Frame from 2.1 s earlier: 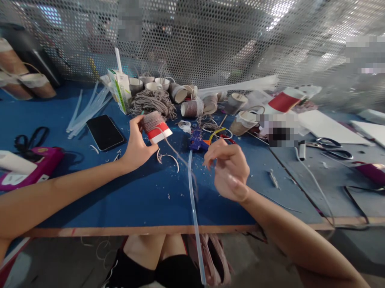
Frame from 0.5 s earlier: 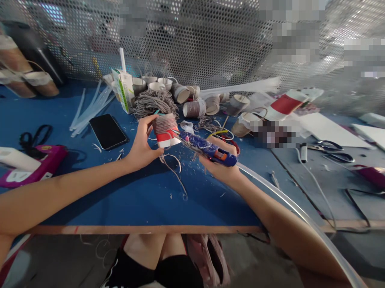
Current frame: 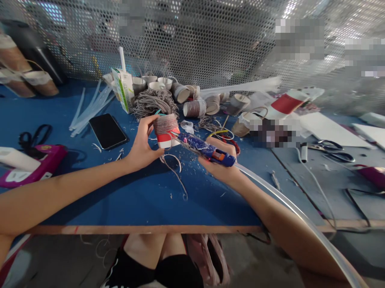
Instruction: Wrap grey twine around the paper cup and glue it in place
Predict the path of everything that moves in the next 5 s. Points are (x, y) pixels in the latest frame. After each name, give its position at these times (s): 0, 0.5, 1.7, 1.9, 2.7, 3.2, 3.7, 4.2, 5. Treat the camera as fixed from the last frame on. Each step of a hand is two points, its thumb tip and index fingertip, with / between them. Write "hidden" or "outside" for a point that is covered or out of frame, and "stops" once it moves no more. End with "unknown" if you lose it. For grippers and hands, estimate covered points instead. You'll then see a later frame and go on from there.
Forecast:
blue hot glue gun with long glue stick: (208, 150) (206, 149) (212, 146) (212, 145) (204, 142) (196, 149) stops
left hand: (171, 148)/(159, 118) (172, 148)/(160, 118) (169, 148)/(157, 118) (169, 148)/(156, 119) (167, 152)/(153, 117) (164, 150)/(148, 113) (167, 153)/(152, 115) (157, 148)/(158, 115) (158, 147)/(159, 116)
right hand: (201, 154)/(210, 157) (200, 155)/(211, 156) (205, 150)/(215, 155) (205, 150)/(215, 154) (205, 146)/(207, 144) (199, 159)/(204, 135) (186, 178)/(190, 170) (214, 148)/(218, 159) (207, 157)/(209, 161)

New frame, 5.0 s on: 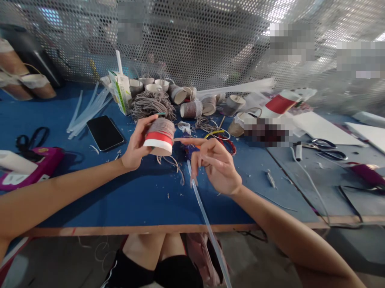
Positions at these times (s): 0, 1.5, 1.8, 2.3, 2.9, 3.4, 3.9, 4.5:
red and white paper cup wrapped in grey twine: (160, 137) (169, 142) (170, 141) (171, 141) (172, 141) (174, 147) (172, 143) (167, 134)
left hand: (155, 148)/(155, 117) (167, 164)/(159, 126) (167, 166)/(158, 126) (167, 164)/(159, 126) (167, 165)/(160, 126) (170, 171)/(168, 132) (172, 161)/(165, 125) (167, 154)/(154, 119)
right hand: (202, 157)/(204, 161) (217, 132)/(213, 150) (222, 132)/(217, 142) (223, 143)/(210, 159) (222, 135)/(220, 139) (183, 167)/(196, 131) (181, 164)/(191, 131) (183, 160)/(188, 134)

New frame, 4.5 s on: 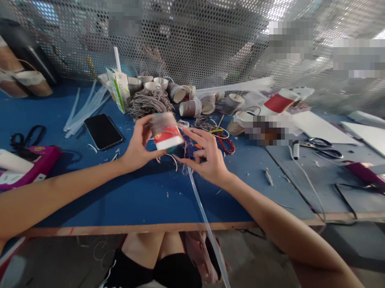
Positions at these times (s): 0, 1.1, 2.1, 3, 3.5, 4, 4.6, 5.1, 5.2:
red and white paper cup wrapped in grey twine: (166, 132) (151, 121) (163, 130) stops
blue hot glue gun with long glue stick: (191, 149) (191, 149) (217, 138) (205, 145) (205, 146) (208, 144) (210, 141) stops
left hand: (166, 153)/(153, 118) (157, 143)/(134, 113) (164, 145)/(153, 117) (169, 147)/(157, 116) (169, 149)/(159, 117) (167, 148)/(157, 117) stops
right hand: (182, 159)/(188, 133) (204, 158)/(204, 144) (204, 145)/(205, 151) (188, 152)/(193, 157) (189, 153)/(197, 158) (194, 154)/(202, 157) (196, 152)/(204, 155) stops

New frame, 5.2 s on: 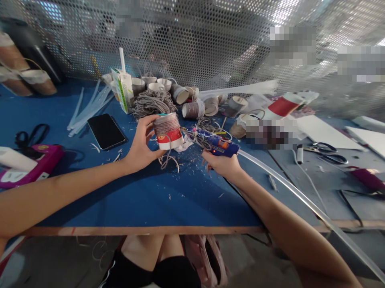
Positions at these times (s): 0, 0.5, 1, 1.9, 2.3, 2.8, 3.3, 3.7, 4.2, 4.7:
red and white paper cup wrapped in grey twine: (168, 131) (168, 131) (165, 131) (166, 136) (167, 137) (168, 139) (169, 141) (171, 141) stops
blue hot glue gun with long glue stick: (214, 143) (203, 141) (197, 140) stops
left hand: (171, 150)/(158, 119) (170, 152)/(157, 118) (171, 150)/(158, 116) (162, 155)/(159, 116) (167, 155)/(164, 118) (165, 157)/(163, 121) (167, 157)/(166, 122) (169, 156)/(169, 125) (168, 161)/(162, 125) (167, 162)/(166, 124)
right hand: (201, 153)/(208, 158) (197, 146)/(209, 139) (190, 159)/(192, 155) (212, 135)/(204, 145) (211, 154)/(202, 161) (208, 149)/(200, 163) (225, 142)/(216, 158) (199, 158)/(196, 169) (214, 135)/(211, 150) (212, 151)/(222, 135)

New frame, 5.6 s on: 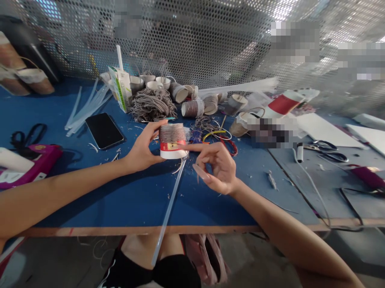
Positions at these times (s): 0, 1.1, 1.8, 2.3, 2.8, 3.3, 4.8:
red and white paper cup wrapped in grey twine: (173, 141) (170, 137) (177, 147) (158, 122) (162, 125) (164, 126) (166, 131)
blue hot glue gun with long glue stick: (196, 140) (196, 140) (196, 140) (199, 144) (207, 133) (244, 125) (206, 153)
left hand: (173, 160)/(168, 123) (172, 156)/(161, 121) (173, 162)/(175, 127) (168, 143)/(144, 109) (170, 146)/(151, 112) (170, 146)/(152, 112) (167, 145)/(161, 116)
right hand: (197, 172)/(201, 159) (215, 139)/(222, 136) (182, 167)/(194, 129) (205, 158)/(207, 144) (212, 142)/(209, 133) (228, 126)/(220, 132) (199, 158)/(209, 160)

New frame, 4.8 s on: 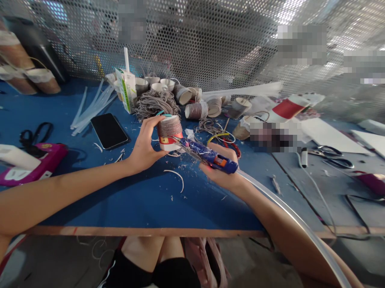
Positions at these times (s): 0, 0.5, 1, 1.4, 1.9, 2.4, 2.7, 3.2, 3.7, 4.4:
red and white paper cup wrapped in grey twine: (170, 133) (170, 133) (170, 132) (170, 132) (171, 131) (171, 131) (173, 134) (174, 138) stops
blue hot glue gun with long glue stick: (211, 156) (212, 154) (216, 150) (216, 149) (208, 143) (199, 151) stops
left hand: (171, 147)/(166, 118) (170, 145)/(165, 118) (173, 146)/(162, 118) (174, 149)/(161, 118) (174, 153)/(159, 119) (173, 151)/(159, 118) (176, 153)/(164, 122) (171, 155)/(167, 124) (172, 155)/(169, 126) (174, 157)/(170, 126)
right hand: (203, 160)/(214, 163) (205, 159)/(214, 163) (206, 156)/(217, 160) (209, 155)/(217, 159) (206, 150)/(214, 146) (205, 156)/(211, 144) (191, 167)/(199, 157) (208, 140)/(215, 143) (211, 158)/(213, 163) (225, 138)/(220, 154)

